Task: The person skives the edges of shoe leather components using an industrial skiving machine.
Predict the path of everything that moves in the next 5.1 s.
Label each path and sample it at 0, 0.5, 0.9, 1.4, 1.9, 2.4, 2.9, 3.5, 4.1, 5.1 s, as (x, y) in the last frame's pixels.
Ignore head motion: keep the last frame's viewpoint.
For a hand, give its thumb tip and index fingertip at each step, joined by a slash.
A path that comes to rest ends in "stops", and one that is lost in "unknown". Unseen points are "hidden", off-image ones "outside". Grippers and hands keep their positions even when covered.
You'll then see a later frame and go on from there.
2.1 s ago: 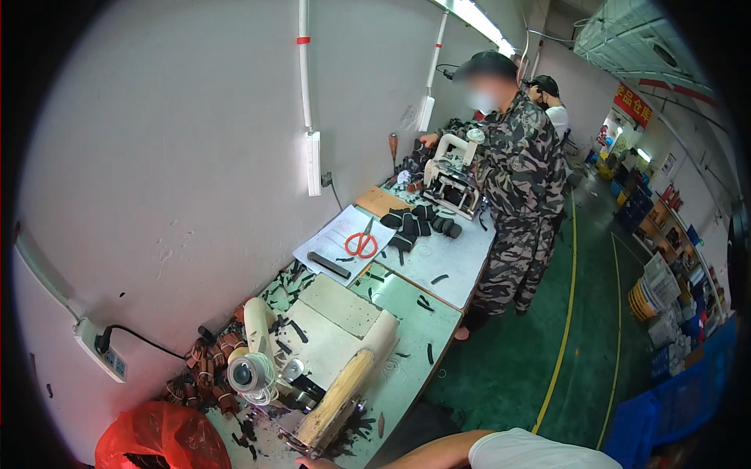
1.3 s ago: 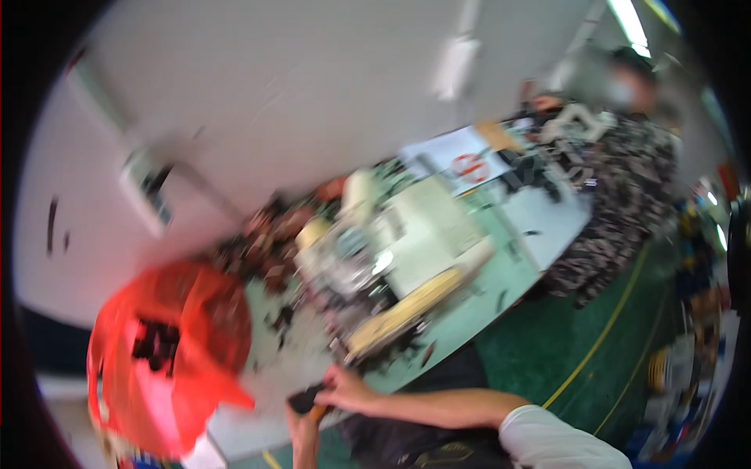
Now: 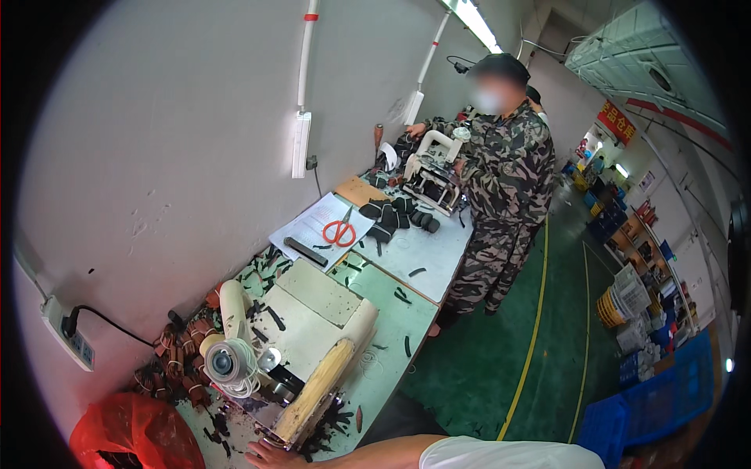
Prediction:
right hand: (266, 465)/(251, 456) outside outside outside outside outside (275, 465)/(264, 458) outside outside outside

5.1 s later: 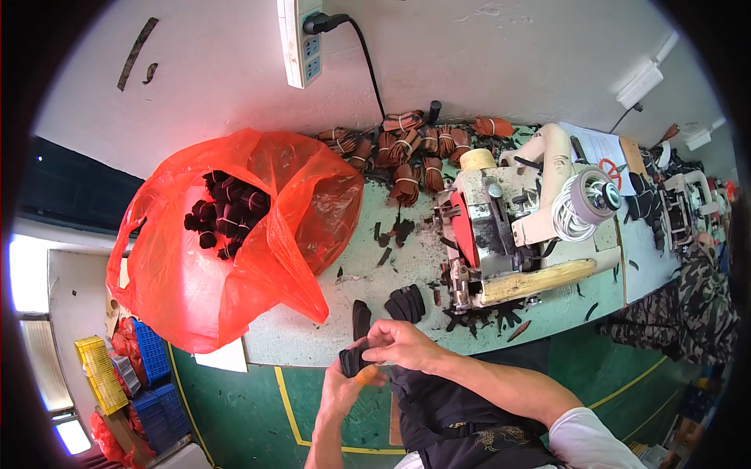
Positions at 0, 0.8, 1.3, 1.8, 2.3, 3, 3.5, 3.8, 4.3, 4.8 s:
stack of black leather pieces: (354, 360) (347, 355) (365, 352) (359, 355) (322, 364) (376, 348) (377, 348) (379, 350) (408, 356) (459, 343)
left hand: (376, 363)/(367, 343) (363, 355)/(365, 345) (378, 357)/(381, 356) (376, 358)/(380, 359) (342, 356)/(333, 361) (398, 369)/(375, 318) (396, 363)/(379, 333) (383, 360)/(381, 338) (401, 360)/(396, 353) (445, 353)/(453, 335)
right hand: (365, 356)/(372, 347) (402, 327)/(401, 317) (377, 351)/(364, 335) (377, 354)/(370, 341) (367, 332)/(364, 320) (371, 356)/(384, 346) (384, 349)/(390, 347) (398, 349)/(389, 329) (429, 357)/(429, 350) (469, 345)/(466, 331)

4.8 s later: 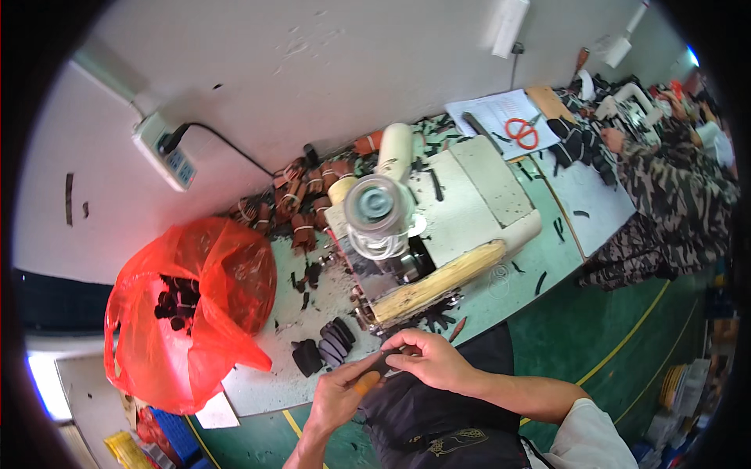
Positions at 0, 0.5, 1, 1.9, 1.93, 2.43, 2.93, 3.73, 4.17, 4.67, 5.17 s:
stack of black leather pieces: (383, 362) (382, 306) (379, 302) (381, 300) (379, 301) (379, 298) (375, 298) (419, 281) (406, 323) (404, 325) (387, 322)
left hand: (373, 374)/(378, 355) (369, 306)/(370, 305) (370, 295)/(372, 298) (371, 294)/(369, 298) (370, 294)/(367, 298) (368, 293)/(368, 297) (365, 294)/(366, 295) (372, 287)/(371, 285) (413, 340)/(412, 317) (407, 354)/(395, 307) (378, 330)/(386, 306)
right hand: (388, 363)/(385, 350) (401, 303)/(408, 306) (427, 282)/(418, 267) (420, 282)/(412, 274) (421, 282)/(414, 275) (426, 283)/(417, 273) (428, 282)/(420, 268) (426, 285)/(417, 273) (435, 332)/(423, 322) (409, 330)/(394, 307) (387, 352)/(371, 359)

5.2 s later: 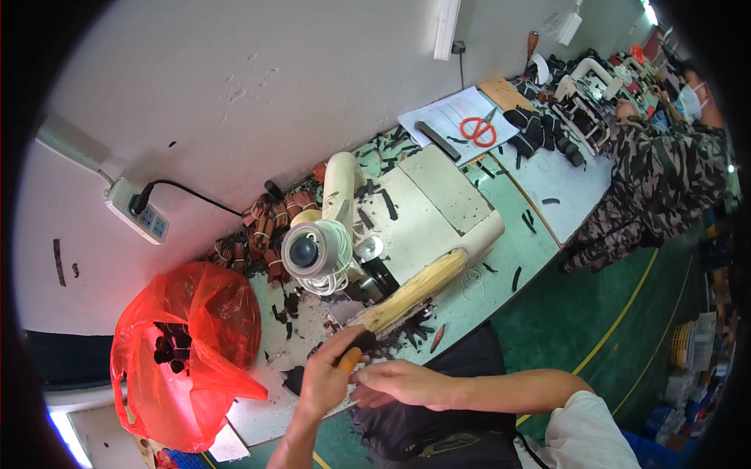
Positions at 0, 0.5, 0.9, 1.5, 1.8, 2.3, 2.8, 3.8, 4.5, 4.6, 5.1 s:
stack of black leather pieces: (363, 344) (347, 330) (356, 329) (353, 331) (360, 330) (357, 328) (351, 328) (356, 328) (350, 321) (377, 305) (388, 314)
left hand: (355, 352)/(359, 328) (346, 318)/(347, 321) (350, 317)/(354, 317) (347, 316)/(350, 321) (353, 314)/(354, 320) (353, 314)/(349, 313) (346, 329)/(348, 330) (349, 318)/(350, 315) (348, 324)/(346, 309) (347, 321)/(345, 310) (331, 328)/(327, 324)
right hand: (365, 371)/(354, 380) (390, 308)/(386, 288) (393, 301)/(385, 290) (395, 307)/(385, 296) (387, 306)/(377, 296) (389, 306)/(380, 296) (398, 309)/(387, 297) (397, 315)/(382, 302) (398, 314)/(388, 299) (398, 314)/(387, 298) (411, 316)/(392, 299)

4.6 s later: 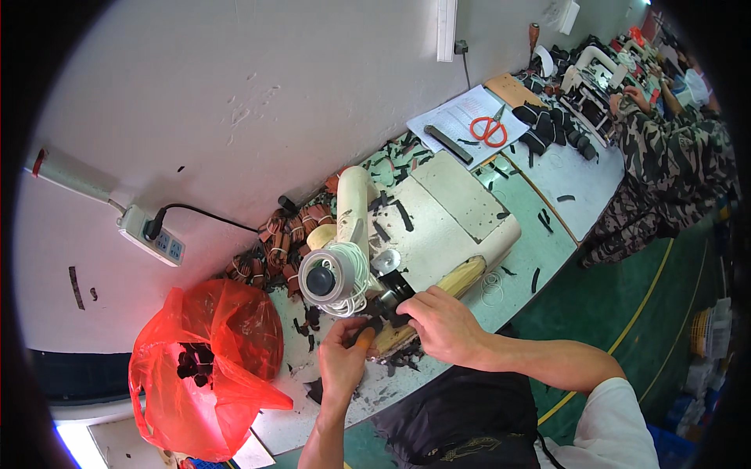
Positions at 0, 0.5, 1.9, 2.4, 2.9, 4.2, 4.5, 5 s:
stack of black leather pieces: (397, 317) (408, 328) (442, 233) stops
stack of black leather pieces: hidden hidden (346, 369) (348, 372) (365, 379) (409, 384) (408, 397) (387, 409)
left hand: (368, 332)/(365, 321) (353, 340)/(348, 336) (374, 393)/(360, 384) (362, 393)/(358, 387) (362, 396)/(360, 387) (405, 405)/(395, 386) (404, 411)/(396, 391) (379, 419)/(379, 403)
right hand: (419, 323)/(407, 308) (431, 327)/(411, 312) (356, 377)/(357, 356) (357, 379)/(363, 368) (363, 391)/(365, 384) (409, 399)/(393, 376) (406, 402)/(400, 378) (430, 375)/(429, 348)

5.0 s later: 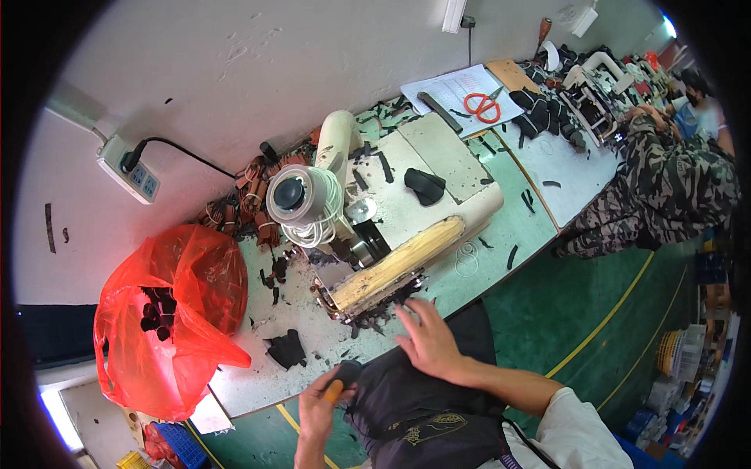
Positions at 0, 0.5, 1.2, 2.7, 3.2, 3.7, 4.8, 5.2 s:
stack of black leather pieces: (347, 374) (328, 388) (323, 409) (342, 295) (339, 300) (339, 298) stops
left hand: (338, 383)/(340, 367) (320, 397)/(321, 382) (314, 419)/(314, 403) (335, 278)/(342, 284) (342, 280)/(338, 287) (336, 275)/(334, 279) (334, 286)/(332, 286) (334, 288)/(334, 286)
right hand: (395, 342)/(397, 313) (373, 359)/(356, 330) (334, 374)/(323, 339) (381, 261)/(375, 246) (386, 270)/(377, 265) (385, 269)/(375, 261) stops

